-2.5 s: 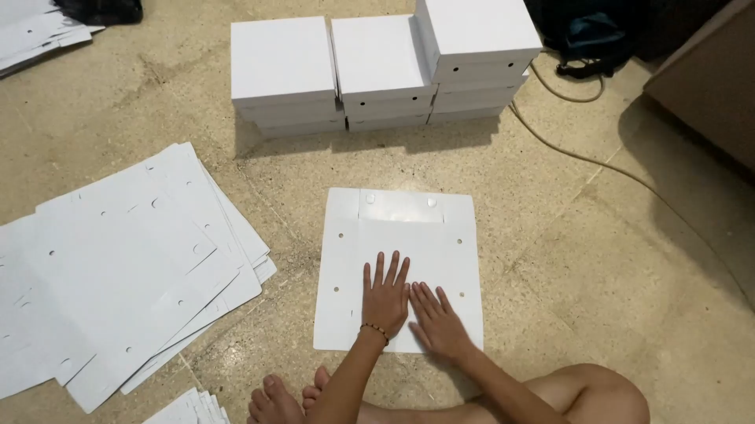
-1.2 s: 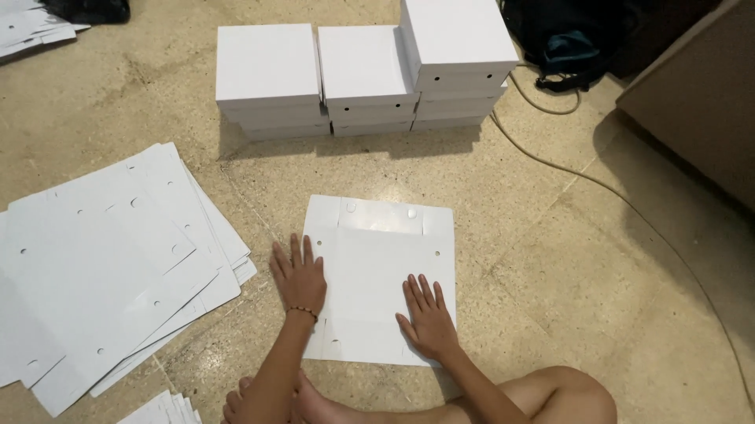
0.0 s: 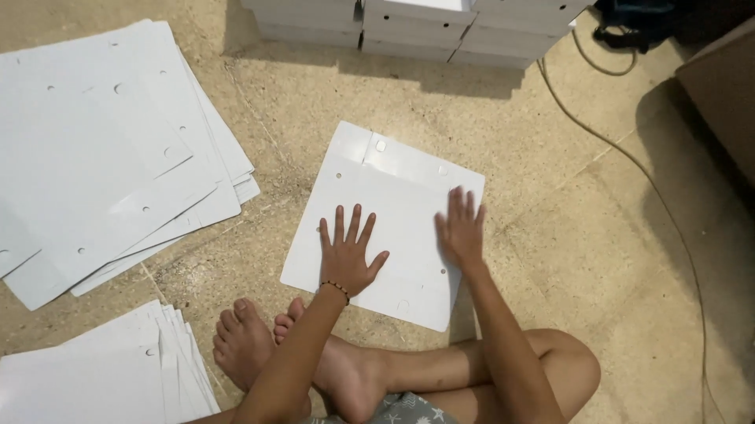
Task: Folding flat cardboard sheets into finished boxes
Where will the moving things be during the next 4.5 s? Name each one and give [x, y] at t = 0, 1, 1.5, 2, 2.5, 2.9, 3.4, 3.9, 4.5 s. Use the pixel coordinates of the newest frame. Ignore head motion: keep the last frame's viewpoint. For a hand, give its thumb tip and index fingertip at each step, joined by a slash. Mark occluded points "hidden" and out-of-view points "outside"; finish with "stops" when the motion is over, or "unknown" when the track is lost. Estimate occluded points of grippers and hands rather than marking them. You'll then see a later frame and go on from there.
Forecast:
white and grey cardboard box sheet: [387, 224] [392, 219] [431, 187] [427, 202] [393, 197] [394, 192] stops
left hand: [387, 252]/[372, 218] [367, 237]/[304, 215] [368, 164]/[367, 154] [335, 220]/[348, 210] [426, 236]/[412, 206] [427, 235]/[418, 202] [425, 230]/[413, 196] stops
right hand: [438, 213]/[452, 192] [430, 269]/[456, 249] [503, 249]/[493, 240] [504, 250]/[491, 256] [495, 257]/[501, 249] [442, 226]/[454, 201] [428, 144]/[442, 117] [437, 193]/[451, 167] [441, 233]/[457, 207]

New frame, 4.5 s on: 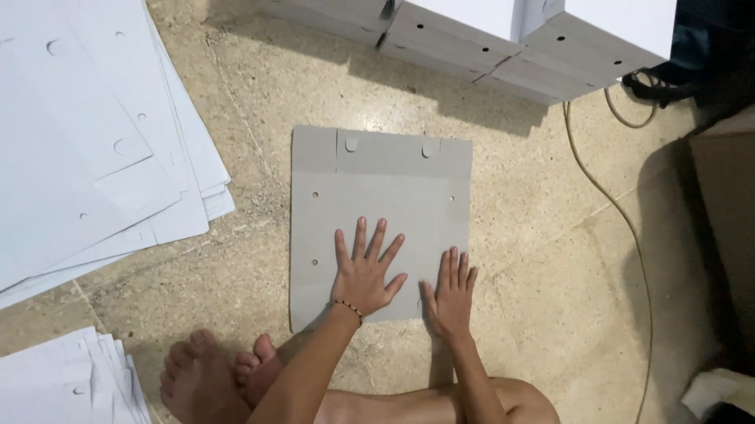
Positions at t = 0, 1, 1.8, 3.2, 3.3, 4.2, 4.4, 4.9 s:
white and grey cardboard box sheet: [380, 224] [383, 230] [398, 234] [401, 240] [400, 238] [399, 235] [400, 237] [409, 239]
left hand: [406, 277]/[403, 237] [404, 278]/[400, 239] [381, 234]/[356, 200] [383, 279]/[352, 230] [385, 276]/[351, 228] [374, 265]/[355, 227] [375, 264]/[357, 227] [381, 262]/[363, 228]
right hand: [422, 281]/[444, 252] [420, 203]/[444, 177] [419, 284]/[447, 257] [423, 288]/[451, 260] [422, 287]/[451, 259] [373, 215]/[391, 186] [382, 210]/[403, 180] [438, 280]/[458, 253]

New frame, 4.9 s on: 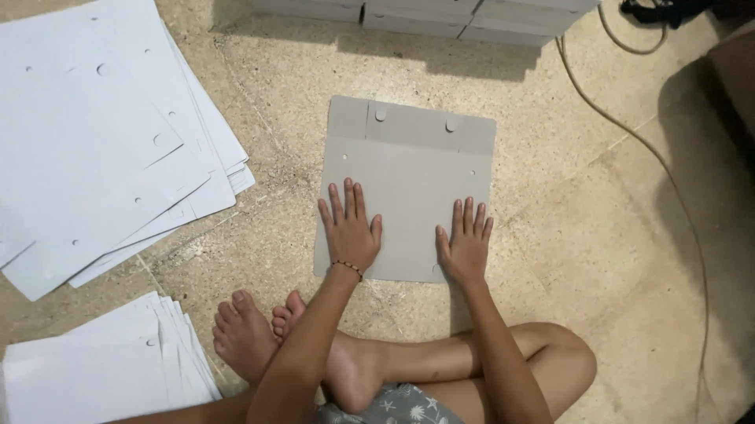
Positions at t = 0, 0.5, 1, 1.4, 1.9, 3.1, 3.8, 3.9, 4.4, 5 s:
white and grey cardboard box sheet: [405, 192] [417, 197] [413, 203] [406, 208] [400, 240] [393, 230] [395, 229] [394, 230] [395, 221] [397, 224]
left hand: [379, 215]/[359, 186] [387, 171]/[380, 140] [403, 184]/[396, 154] [327, 197]/[302, 180] [384, 226]/[371, 206] [398, 285]/[391, 249] stops
right hand: [437, 228]/[456, 202] [441, 228]/[457, 203] [438, 230]/[455, 206] [462, 228]/[485, 223] [431, 267]/[432, 247] [419, 207]/[447, 194] [395, 263]/[428, 242] [389, 285]/[421, 263] [427, 201]/[455, 187] [417, 244]/[445, 225]

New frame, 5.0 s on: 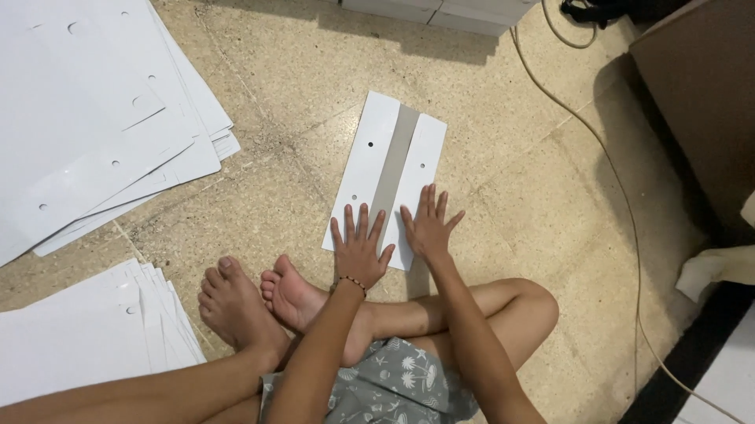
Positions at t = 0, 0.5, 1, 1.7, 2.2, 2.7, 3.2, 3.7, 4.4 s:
white and grey cardboard box sheet: [387, 180] [387, 181] [378, 174] [379, 173] [381, 173] [382, 170] [359, 153] [365, 164] [365, 164]
left hand: [393, 245]/[382, 212] [392, 247]/[383, 214] [390, 244]/[379, 212] [389, 242]/[378, 209] [390, 241]/[381, 208] [392, 235]/[382, 201] [374, 212]/[362, 181] outside [239, 158]/[212, 113]
right hand: [403, 204]/[425, 189] [390, 252]/[415, 235] [393, 200]/[417, 185] [396, 169]/[421, 153] [383, 247]/[409, 227] [399, 204]/[419, 187] unknown

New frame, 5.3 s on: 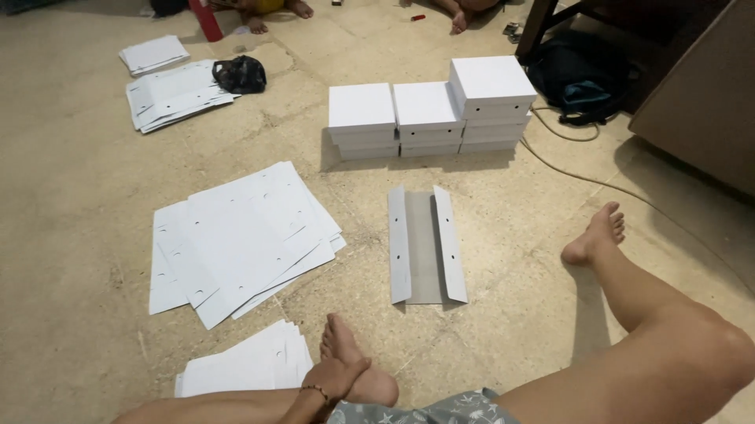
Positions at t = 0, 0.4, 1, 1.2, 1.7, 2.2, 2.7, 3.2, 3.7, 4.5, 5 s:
left hand: [367, 360]/[338, 363] [378, 351]/[357, 363] [420, 281]/[414, 266] [423, 261]/[409, 237] [429, 260]/[419, 237] [430, 266]/[428, 242] [431, 265]/[427, 236] [432, 266]/[427, 236] [431, 261]/[424, 234] stops
right hand: [612, 200]/[616, 219] [575, 194]/[583, 214] [596, 198]/[605, 220] [579, 202]/[586, 214] [461, 263]/[480, 245] [429, 289]/[451, 275] [442, 217]/[463, 210] [424, 278]/[445, 266] [427, 231]/[447, 220] [430, 220]/[451, 210] [421, 293]/[442, 275]

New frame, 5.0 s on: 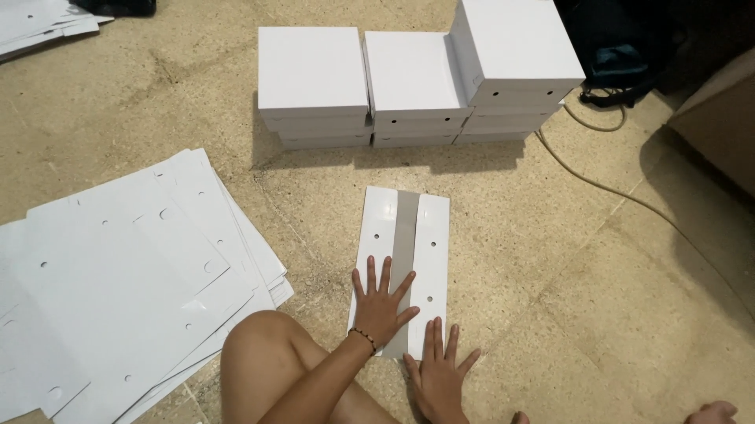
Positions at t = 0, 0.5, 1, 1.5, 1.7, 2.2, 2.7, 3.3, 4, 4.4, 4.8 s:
white and grey cardboard box sheet: [401, 270] [409, 274] [409, 272] [412, 273] [411, 271] [423, 273] [437, 272] [433, 285] [431, 285] [439, 296] [443, 297]
left hand: [418, 308]/[411, 272] [407, 292]/[399, 261] [401, 252]/[383, 223] [403, 287]/[382, 254] [405, 352]/[378, 314] [413, 371]/[392, 317] [402, 326]/[401, 288] [418, 298]/[409, 264] [429, 339]/[442, 328] [431, 360]/[436, 300] [421, 358]/[430, 294]
right hand: [406, 355]/[432, 324] [384, 328]/[416, 297] [387, 325]/[417, 297] [388, 325]/[420, 297] [390, 324]/[420, 295] [398, 323]/[431, 298] [413, 338]/[445, 313] [405, 344]/[419, 319] [497, 323]/[501, 317] [472, 353]/[483, 334] outside

